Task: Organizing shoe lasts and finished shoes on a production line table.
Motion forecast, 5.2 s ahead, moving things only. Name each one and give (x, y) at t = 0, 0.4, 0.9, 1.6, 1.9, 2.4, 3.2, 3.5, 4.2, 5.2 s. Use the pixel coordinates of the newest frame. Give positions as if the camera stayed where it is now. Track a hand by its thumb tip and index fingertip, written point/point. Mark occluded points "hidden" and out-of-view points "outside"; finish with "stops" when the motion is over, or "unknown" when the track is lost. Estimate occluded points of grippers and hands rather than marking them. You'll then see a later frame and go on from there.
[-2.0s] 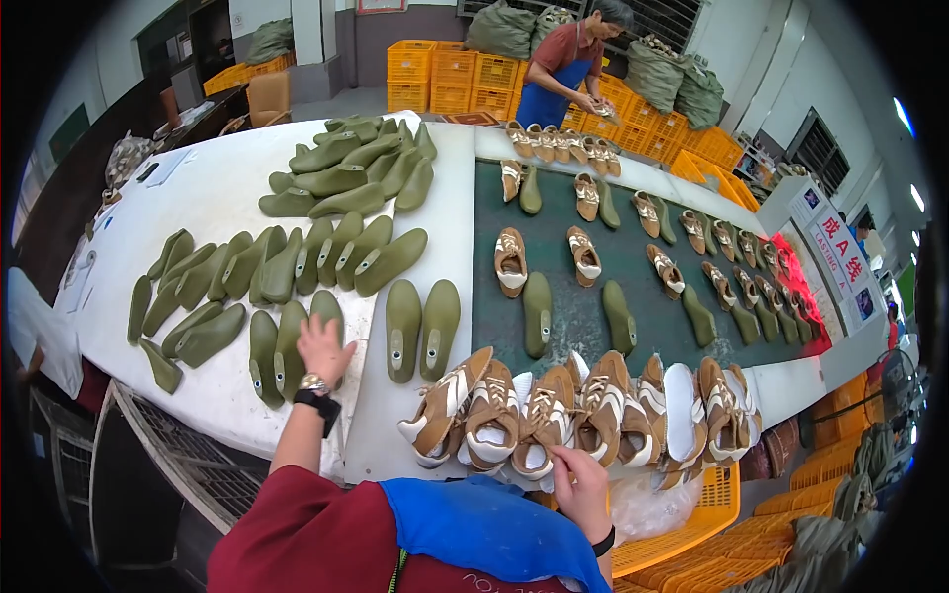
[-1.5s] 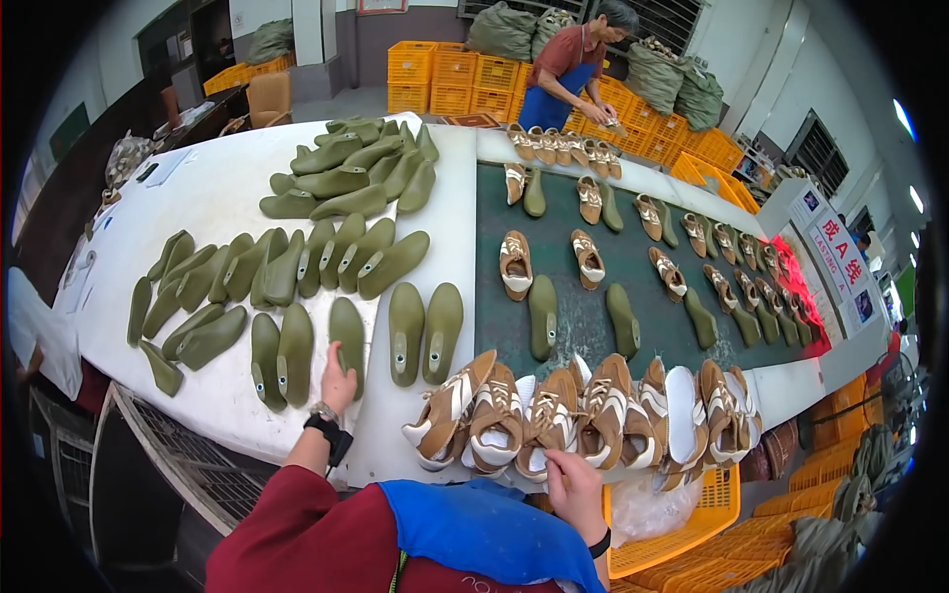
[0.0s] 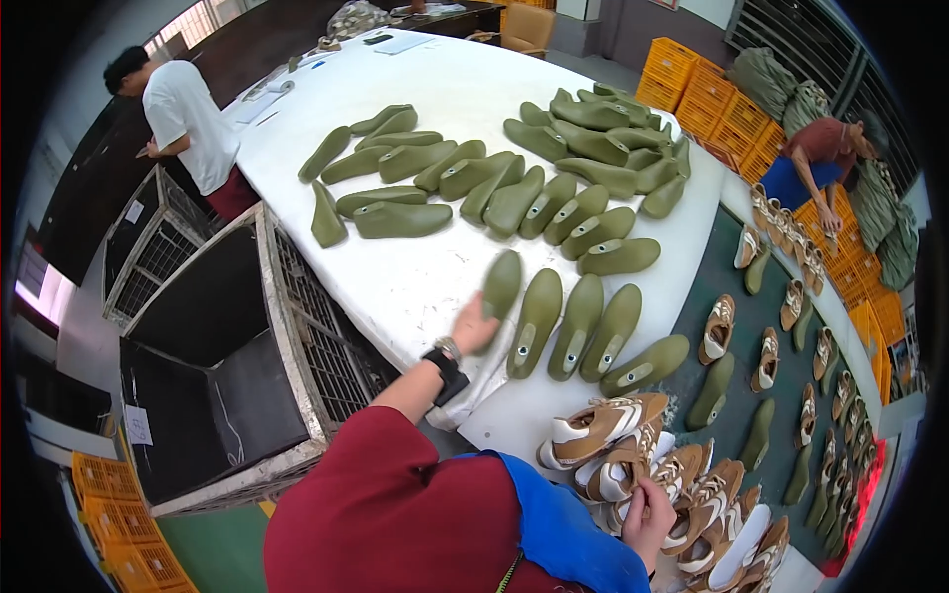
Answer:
green shoe last: (647, 365) (647, 365) (647, 365) (647, 365) (647, 365) (647, 365) (647, 365) (647, 365) (647, 365) (676, 359)
green shoe last: (402, 219) (404, 220) (457, 271) (476, 286) stops
green shoe last: (380, 199) (380, 199) (380, 199) (430, 233) (442, 217) (426, 281) (446, 278) stops
green shoe last: (326, 215) (326, 215) (326, 215) (326, 215) (326, 215) (326, 215) (329, 208) (376, 234) (412, 269) (412, 269)
brown sneaker with white stripes: (678, 474) (678, 474) (678, 474) (678, 474) (678, 474) (678, 474) (678, 474) (678, 474) (678, 474) (698, 511)
left hand: (497, 319)/(481, 290) (383, 229)/(378, 206) (449, 292)/(425, 284) (439, 248)/(430, 218) (430, 245)/(442, 198) (439, 307)/(441, 283) (347, 230)/(320, 214) (368, 274)/(372, 241) (529, 301)/(547, 272) (658, 369)/(670, 349)
right hand: (641, 491)/(643, 482) (639, 480)/(641, 466) (616, 452)/(618, 439) (607, 442)/(607, 427) (614, 449)/(615, 432) (622, 475)/(621, 465) (580, 416)/(580, 391) (597, 438)/(598, 426) (636, 521)/(644, 512) (670, 545)/(683, 540)

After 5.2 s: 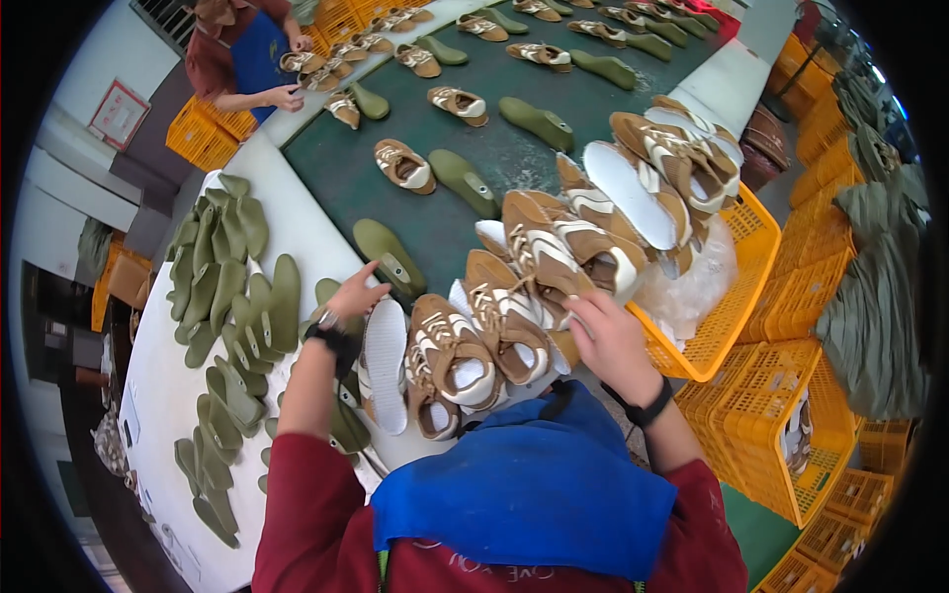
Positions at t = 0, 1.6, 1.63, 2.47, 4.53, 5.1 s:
green shoe last: (389, 256) (407, 233) stops
brown sneaker with white stripes: (552, 264) (534, 292) (535, 291) (502, 322) (457, 359) (495, 317)
left hand: (387, 288)/(376, 264) (501, 302)/(496, 291) (492, 298)/(490, 291) (507, 366)/(517, 361) (383, 354)/(388, 312) (445, 302)/(484, 280)
right hand: (574, 324)/(571, 308) (570, 330)/(549, 330) (571, 332)/(551, 333) (560, 303)/(557, 267) (488, 350)/(479, 313) (528, 338)/(546, 282)

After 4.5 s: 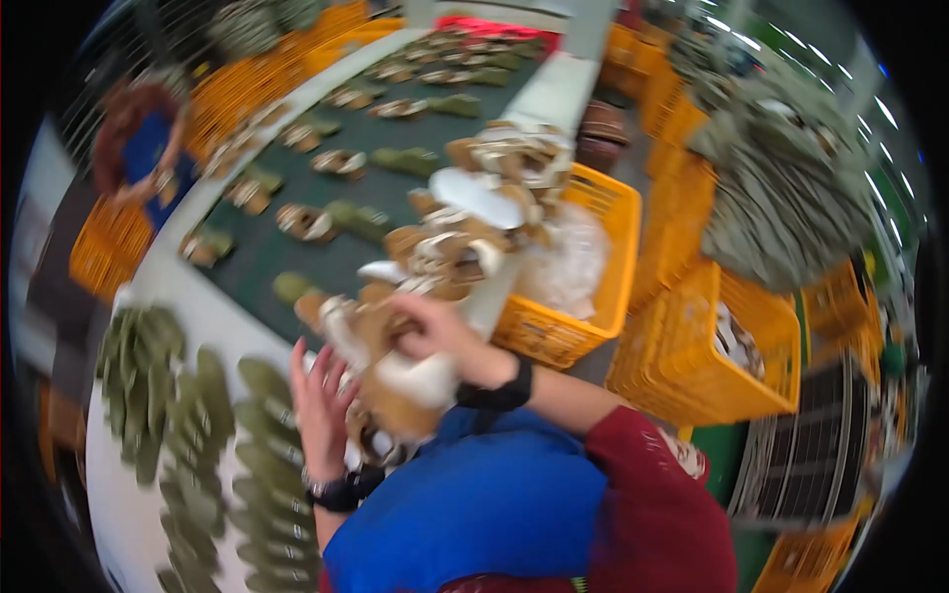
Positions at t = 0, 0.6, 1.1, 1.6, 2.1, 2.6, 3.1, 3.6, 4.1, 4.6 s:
brown sneaker with white stripes: (374, 356) (438, 285) (422, 256) (334, 286) (247, 271) (259, 287) stops
brown sneaker with white stripes: (318, 405) (318, 405) (318, 405) (318, 405) (318, 405) (318, 405) (318, 405) (316, 411) (304, 421) (289, 433)
left hand: (310, 368)/(308, 340) (350, 303)/(379, 285) (452, 342)/(389, 282) (340, 352)/(329, 333) (225, 324)/(242, 308) (281, 300)/(271, 295) (255, 385)/(240, 373) (330, 439)/(299, 436) (311, 448)/(310, 425) (333, 466)/(291, 452)
right hand: (398, 340)/(381, 310) (424, 311)/(422, 255) (438, 282)/(419, 245) (409, 289)/(392, 240) (499, 253)/(488, 240) (532, 264)/(525, 254) (477, 286)/(467, 280) (408, 377)/(395, 375) (340, 432)/(295, 394) (340, 444)/(306, 402)

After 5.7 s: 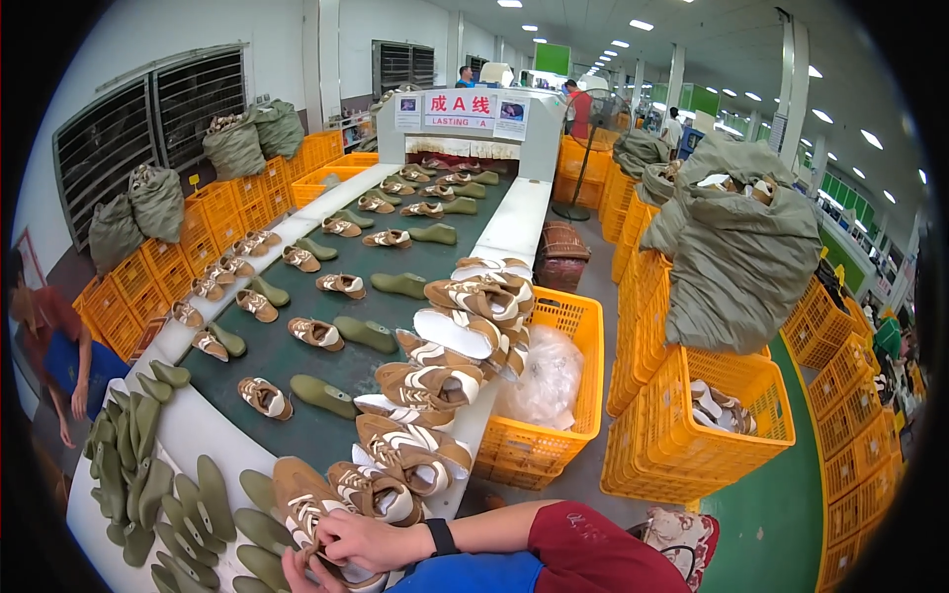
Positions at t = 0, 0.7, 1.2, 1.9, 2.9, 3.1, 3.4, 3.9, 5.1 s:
brown sneaker with white stripes: (319, 519) (339, 538) (343, 536) (316, 571) (321, 551) (318, 551) (319, 552) (321, 554) (333, 531)
left hand: (315, 558)/(285, 543) (354, 551)/(344, 535) (372, 553)/(374, 556) (331, 554)/(326, 556) (349, 547)/(351, 557) (351, 550)/(352, 558) (348, 548)/(347, 555) (346, 547)/(346, 551) (347, 552)/(324, 540)
right hand: (340, 555)/(347, 555) (355, 535)/(347, 532) (376, 513)/(369, 508) (388, 568)/(363, 558) (354, 536)/(340, 535) (354, 534)/(341, 535) (359, 540)/(341, 536) (356, 537)/(337, 535) (363, 540)/(347, 530)

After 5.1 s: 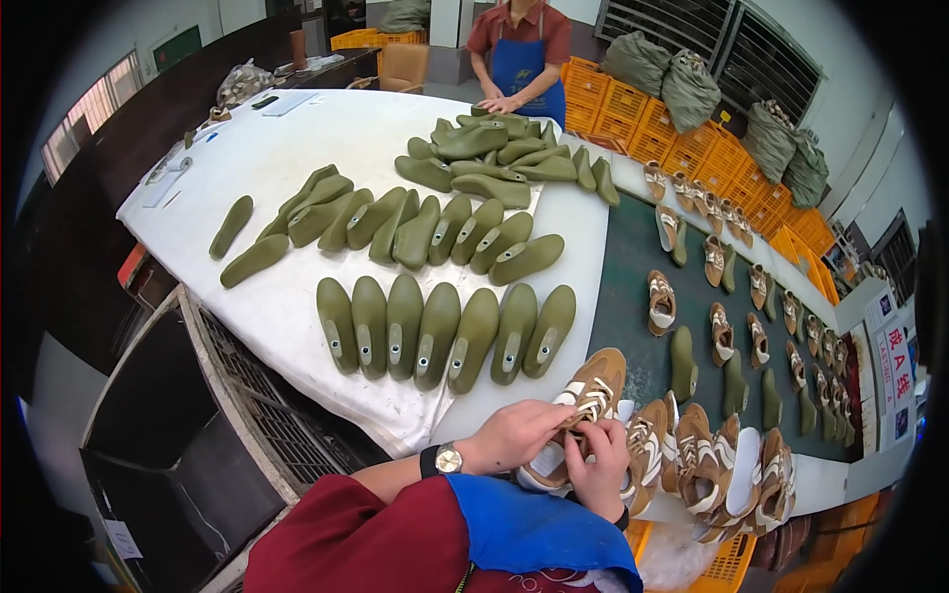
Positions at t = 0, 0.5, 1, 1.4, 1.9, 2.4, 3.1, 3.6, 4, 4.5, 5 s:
green shoe last: (550, 329) (550, 329) (550, 329) (550, 329) (550, 329) (550, 329) (550, 329) (568, 325) (608, 330) (612, 336) (629, 349)
brown sneaker with white stripes: (580, 414) (593, 420) (619, 415) (601, 434) (638, 415) (604, 399) (703, 440) (693, 455) (673, 453) (673, 438) (684, 412)
left hand: (556, 429)/(570, 407) (576, 438)/(590, 418) (608, 443)/(614, 410) (529, 516)/(526, 489) (575, 465)/(580, 445) (557, 449)/(563, 435) (518, 362)/(526, 337) (561, 347)/(569, 330) (614, 361)/(611, 348) (613, 372)/(614, 354) (624, 383)/(643, 358)
right hand: (568, 442)/(580, 426) (590, 472)/(606, 453) (603, 489)/(616, 472) (606, 498)/(623, 479) (618, 485)/(638, 470) (587, 474)/(610, 457) (665, 499)/(693, 487) (644, 513)/(674, 506) (637, 511)/(665, 501) (634, 496)/(662, 489) (637, 469)/(662, 461)

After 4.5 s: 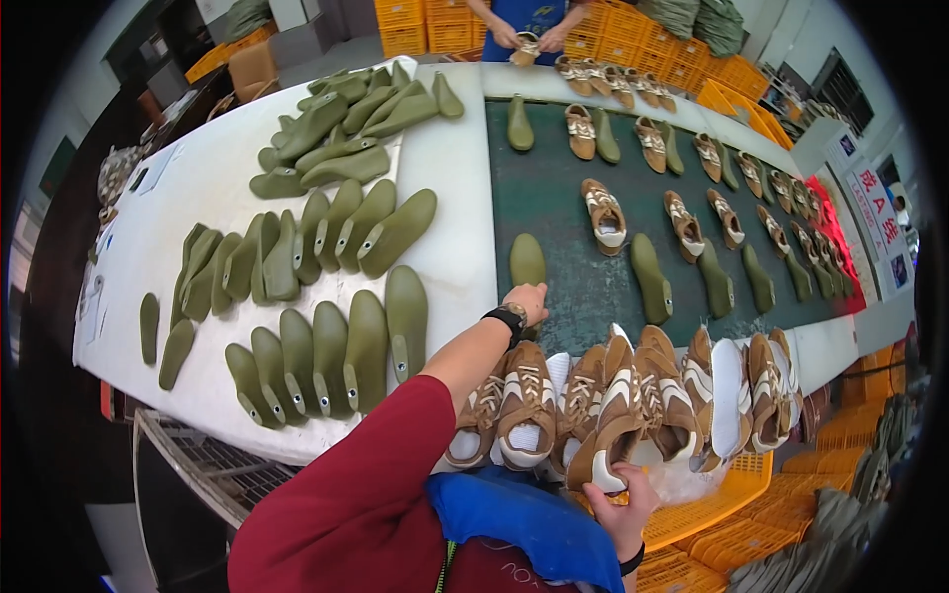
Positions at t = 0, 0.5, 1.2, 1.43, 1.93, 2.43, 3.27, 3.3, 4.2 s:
green shoe last: (528, 274) (546, 292) stops
green shoe last: (406, 320) (406, 320) (406, 320) (406, 320) (406, 320) (406, 320) (445, 303) (449, 302) (494, 305)
green shoe last: (366, 350) (366, 350) (366, 350) (366, 350) (366, 350) (366, 350) (410, 323) (413, 321) (444, 317)
green shoe last: (331, 359) (331, 359) (331, 359) (331, 359) (331, 359) (326, 361) (380, 341) (384, 340) (393, 334)
green shoe last: (300, 362) (300, 362) (300, 362) (300, 362) (300, 362) (296, 365) (349, 347) (351, 344) (368, 336)
brown sneaker with white stripes: (611, 412) (613, 383) (507, 244) (500, 213) (510, 224) stops
left hand: (544, 313)/(539, 291) (540, 348)/(554, 312) (501, 302)/(490, 275) (504, 248)/(494, 234) (499, 289)/(494, 257) (340, 390)/(308, 370) (380, 370)/(362, 342) (384, 369)/(366, 340) (278, 376)/(264, 365)
right hand: (580, 487)/(613, 471) (574, 459)/(601, 446) (589, 540)/(591, 533) (600, 547)/(601, 540) (615, 519)/(612, 511) (531, 352)/(515, 326) (448, 337)/(440, 310) (453, 335)/(446, 309) (488, 339)/(484, 312)

